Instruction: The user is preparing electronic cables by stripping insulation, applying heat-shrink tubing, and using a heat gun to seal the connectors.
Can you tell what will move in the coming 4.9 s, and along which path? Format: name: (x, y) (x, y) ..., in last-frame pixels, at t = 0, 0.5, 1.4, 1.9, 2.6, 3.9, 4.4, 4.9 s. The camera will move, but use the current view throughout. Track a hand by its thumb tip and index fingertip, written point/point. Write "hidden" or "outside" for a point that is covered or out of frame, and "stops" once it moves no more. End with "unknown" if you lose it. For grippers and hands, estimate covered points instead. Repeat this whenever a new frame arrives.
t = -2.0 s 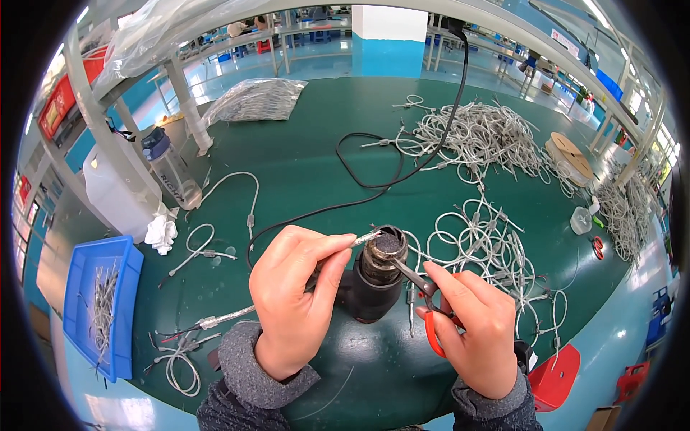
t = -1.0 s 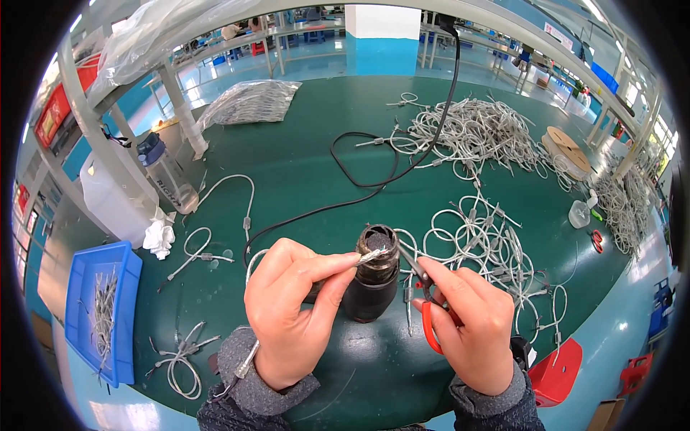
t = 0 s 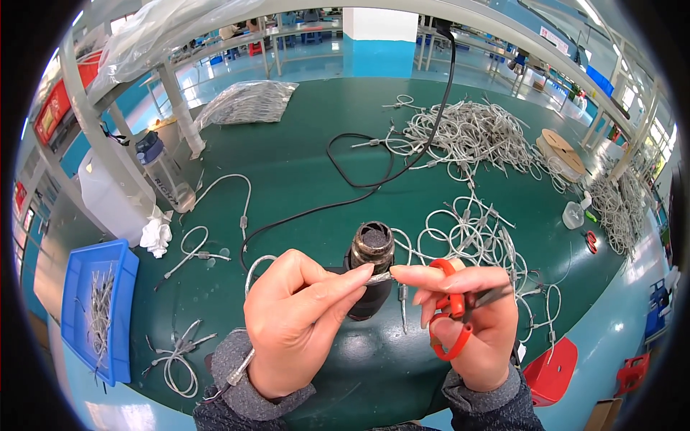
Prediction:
red-handled scissors: (457, 305) (492, 296) (511, 253) (508, 253) hidden (424, 324) (415, 326) (416, 328)
silver cable with connector: (249, 312) (241, 348) (242, 323) (239, 320) hidden (279, 332) (286, 333) (289, 334)
left hand: (353, 292)/(363, 266) (338, 265)/(343, 242) (334, 240)/(341, 229) (334, 243)/(339, 232) unknown
right hand: (428, 323)/(447, 287) (444, 304)/(474, 273) (489, 262)/(507, 221) (486, 261)/(504, 221) unknown

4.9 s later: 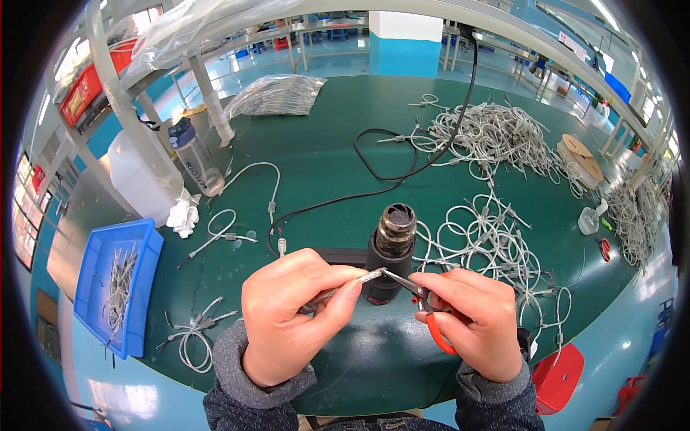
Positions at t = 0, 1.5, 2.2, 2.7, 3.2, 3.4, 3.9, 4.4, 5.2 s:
red-handled scissors: (431, 304) (478, 267) (478, 264) (481, 264) (479, 265) (479, 265) (478, 272) (480, 332) (475, 337)
silver cable with connector: (316, 300) (266, 219) (272, 244) (282, 277) (280, 278) (280, 278) (274, 280) (316, 266) (197, 335)
left hand: (350, 287)/(359, 269) (361, 219)/(363, 205) (365, 226)/(371, 211) (364, 229)/(369, 212) (362, 231)/(368, 213) (363, 230)/(368, 214) (360, 229)/(364, 214) (312, 252)/(318, 239) (262, 351)/(266, 333)
right hand: (426, 314)/(418, 275) (474, 286)/(468, 242) (471, 286)/(468, 242) (472, 286)/(468, 241) (470, 286)/(466, 242) (472, 286)/(468, 242) (470, 291)/(469, 247) (472, 338)/(470, 320) (444, 261)/(443, 253)

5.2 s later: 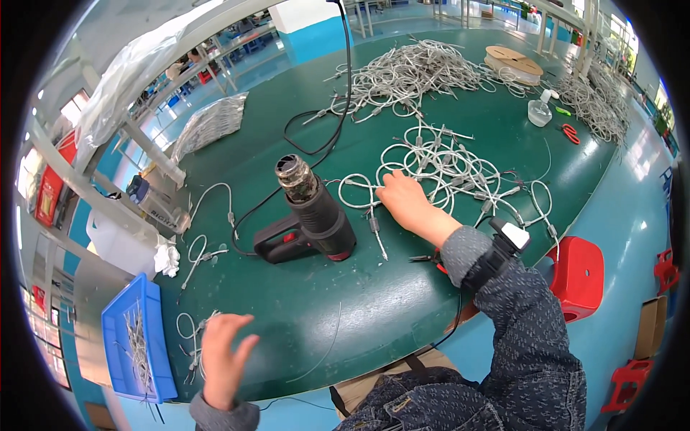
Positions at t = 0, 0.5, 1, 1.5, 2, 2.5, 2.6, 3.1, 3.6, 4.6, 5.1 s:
silver cable with connector: (372, 220) (412, 166) (363, 347) (288, 390) (298, 368) (331, 364) (330, 365) (332, 347) (339, 346) (341, 353) (344, 359)
thin clear heat-shrink tubing: (327, 352) (327, 352) (327, 352) (324, 341) (373, 283) (310, 287) stops
left hand: (253, 340)/(247, 320) (328, 361)/(323, 339) (352, 365)/(362, 345) (264, 345)/(285, 331) (293, 330)/(306, 316) (334, 326)/(345, 324) (334, 326)/(344, 324) (301, 314)/(299, 303) (307, 318)/(300, 308) (308, 320)/(300, 311) (310, 331)/(297, 323)
right hand: (393, 201)/(387, 194) (441, 173)/(449, 171) (377, 340)/(383, 336) (340, 333)/(334, 326) (403, 278)/(402, 269) (333, 316)/(319, 311) (328, 313)/(318, 314) (319, 312)/(319, 324) (318, 318)/(319, 324) (317, 317)/(317, 328) (317, 329)/(319, 337)

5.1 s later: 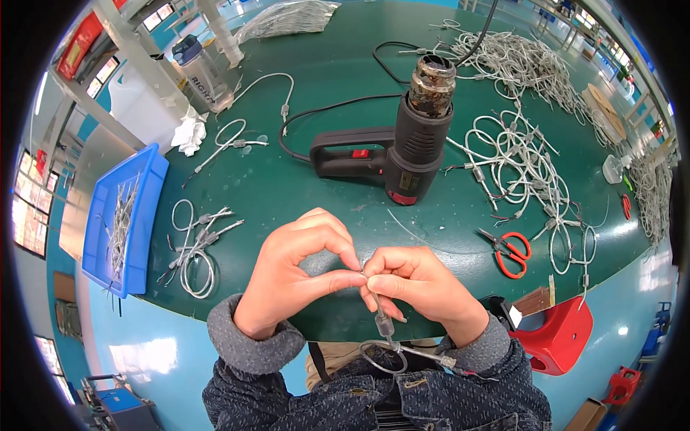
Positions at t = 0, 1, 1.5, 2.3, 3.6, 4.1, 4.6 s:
left hand: (360, 279)/(350, 264) (363, 287)/(357, 277) (371, 277)/(363, 262) (368, 281)/(357, 266) (354, 292)/(350, 280) (350, 298)/(356, 285) (350, 296)/(361, 281)

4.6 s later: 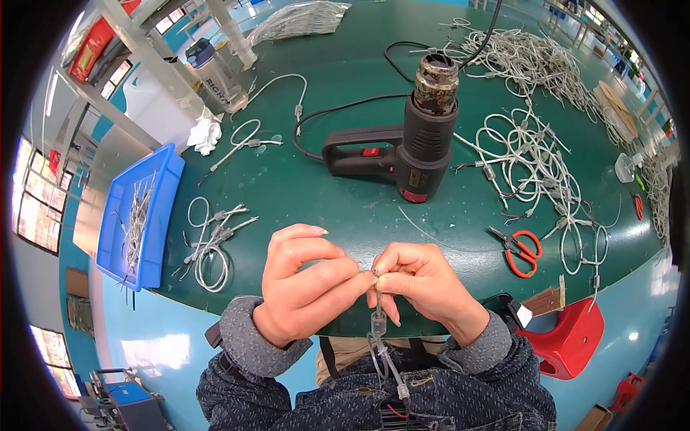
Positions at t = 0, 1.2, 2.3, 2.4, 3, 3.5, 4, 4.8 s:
silver cable with connector: (378, 324) (389, 322) (401, 324) (401, 322) (403, 318) (396, 312) stops
left hand: (357, 290)/(367, 275) (362, 268)/(358, 253) (363, 272)/(370, 263) (364, 277)/(371, 268) (367, 281)/(373, 259) (363, 275)/(365, 259) (361, 256)/(354, 246) (350, 256)/(351, 252)
right hand: (377, 278)/(374, 282) (378, 273)/(373, 290) (382, 273)/(374, 297) (379, 274)/(372, 295) (384, 270)/(376, 289) (378, 269)/(374, 282) (376, 266)/(371, 280) (377, 262)/(367, 274)

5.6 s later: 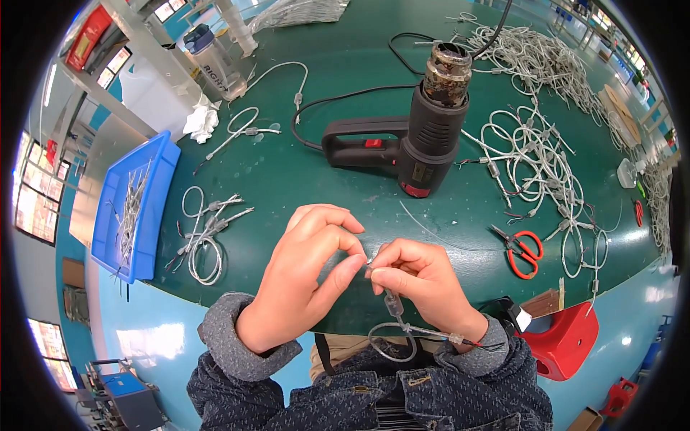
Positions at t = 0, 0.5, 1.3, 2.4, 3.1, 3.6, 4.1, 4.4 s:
silver cable with connector: (394, 306) (394, 305) (392, 304) (345, 313) (340, 305) (323, 297) (306, 276) (312, 284)
thin clear heat-shrink tubing: (436, 236) (436, 236) (436, 236) (441, 239) (387, 281) hidden hidden hidden
left hand: (355, 266)/(352, 259) (350, 260)/(347, 254) (362, 266)/(359, 261) (346, 282)/(349, 281) (357, 245)/(374, 236) (320, 235)/(335, 231) (304, 222)/(315, 216) (307, 226)/(319, 223)
right hand: (375, 275)/(371, 275) (378, 267)/(377, 265) (377, 269)/(380, 266) (453, 262)/(453, 242) (402, 294)/(408, 291) (444, 294)/(447, 286) (474, 280)/(479, 268) (472, 272)/(476, 259)

